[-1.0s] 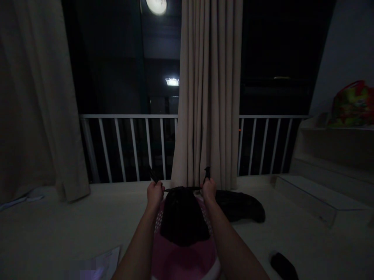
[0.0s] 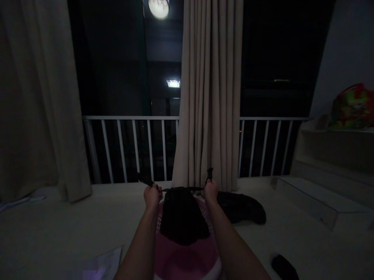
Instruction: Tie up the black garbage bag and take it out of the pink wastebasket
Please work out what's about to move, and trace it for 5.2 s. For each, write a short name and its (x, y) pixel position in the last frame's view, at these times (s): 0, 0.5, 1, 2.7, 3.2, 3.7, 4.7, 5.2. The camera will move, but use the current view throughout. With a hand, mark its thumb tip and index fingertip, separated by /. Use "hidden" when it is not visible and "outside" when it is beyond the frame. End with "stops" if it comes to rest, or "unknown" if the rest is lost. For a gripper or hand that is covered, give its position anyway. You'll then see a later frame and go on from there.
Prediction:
right hand: (208, 180)/(205, 183) (209, 180)/(206, 183) (210, 179)/(207, 181) (194, 187)/(197, 179) (191, 187)/(193, 183) (191, 185)/(192, 184) (193, 181)/(189, 184) (193, 181)/(188, 179)

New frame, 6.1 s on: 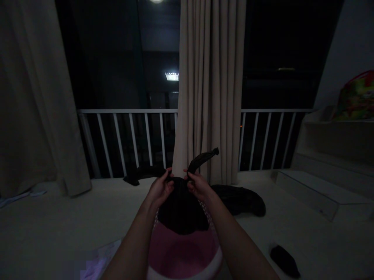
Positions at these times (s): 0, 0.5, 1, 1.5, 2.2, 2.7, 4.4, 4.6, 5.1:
black garbage bag: (182, 208) (186, 216) (186, 216) (187, 216) (187, 216) (187, 220) (181, 212) stops
left hand: (169, 171)/(171, 169) (183, 183)/(184, 186) (186, 188)/(188, 189) (188, 187)/(184, 188) (187, 186)/(184, 191) (183, 183)/(175, 191) (167, 168)/(170, 177) (164, 167)/(167, 176) (166, 169)/(169, 179)
right hand: (187, 172)/(185, 171) (179, 178)/(181, 178) (182, 177)/(184, 177) (186, 173)/(190, 178) (190, 169)/(191, 178) (200, 169)/(200, 174) unknown

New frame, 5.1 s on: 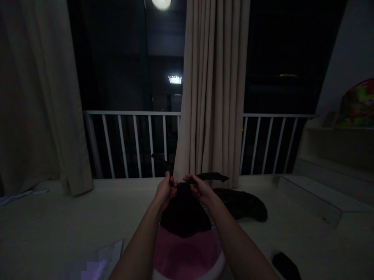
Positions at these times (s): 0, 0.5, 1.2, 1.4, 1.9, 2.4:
left hand: (169, 171)/(172, 181) (181, 175)/(174, 184) (180, 175)/(175, 185) (179, 175)/(175, 186) (176, 175)/(174, 187) (173, 176)/(173, 186)
right hand: (192, 174)/(188, 177) (192, 174)/(192, 181) (192, 174)/(192, 183) (192, 174)/(192, 184) (192, 176)/(194, 186) (195, 175)/(196, 185)

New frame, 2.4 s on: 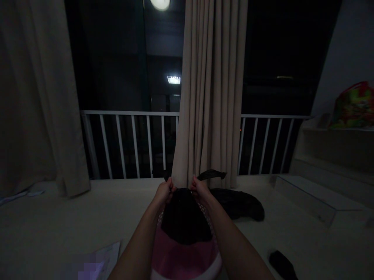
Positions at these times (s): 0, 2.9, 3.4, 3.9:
black garbage bag: (185, 218) (188, 216) (186, 210) (186, 209)
left hand: (172, 176)/(171, 187) (176, 181)/(177, 184) (171, 174)/(173, 178) (169, 174)/(171, 178)
right hand: (194, 176)/(194, 185) (197, 173)/(194, 181) (200, 173)/(196, 178) unknown

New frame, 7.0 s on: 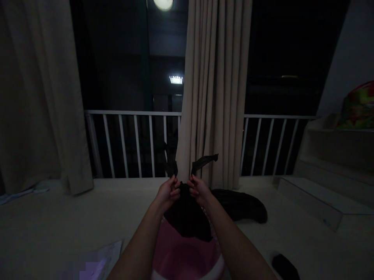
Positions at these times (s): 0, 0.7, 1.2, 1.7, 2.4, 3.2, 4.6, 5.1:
black garbage bag: (187, 214) (187, 216) (186, 218) (186, 220) (185, 218) (185, 221) (185, 239) (184, 237)
left hand: (175, 175)/(176, 182) (174, 178)/(175, 184) (176, 178)/(177, 185) (185, 180)/(181, 183) (179, 178)/(181, 182) (180, 178)/(179, 182) (187, 186)/(187, 186) (183, 182)/(183, 181)
right hand: (191, 174)/(191, 179) (193, 177)/(191, 182) (189, 178)/(188, 184) (187, 176)/(184, 185) (188, 177)/(185, 179) (195, 173)/(195, 173) (186, 178)/(190, 175) (190, 179)/(193, 174)

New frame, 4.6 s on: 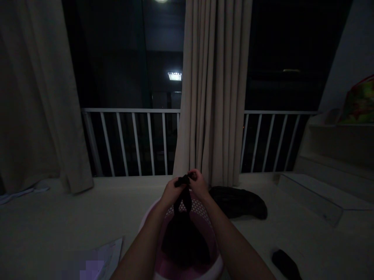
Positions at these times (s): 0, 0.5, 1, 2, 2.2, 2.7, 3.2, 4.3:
black garbage bag: (185, 237) (184, 235) (182, 235) (185, 236) (186, 234) (188, 233) (186, 239) (186, 227)
left hand: (186, 184)/(186, 184) (183, 180)/(182, 179) (181, 180)/(182, 179) (185, 187)/(187, 179) (187, 191)/(190, 181) (195, 204)/(195, 197) (191, 212)/(198, 201) (189, 198)/(190, 196)
right hand: (185, 176)/(189, 173) (189, 177)/(192, 172) (188, 176)/(189, 176) (194, 171)/(190, 169) (198, 168)/(192, 168) (208, 165)/(202, 161) (205, 166)/(204, 167) (207, 164)/(203, 166)

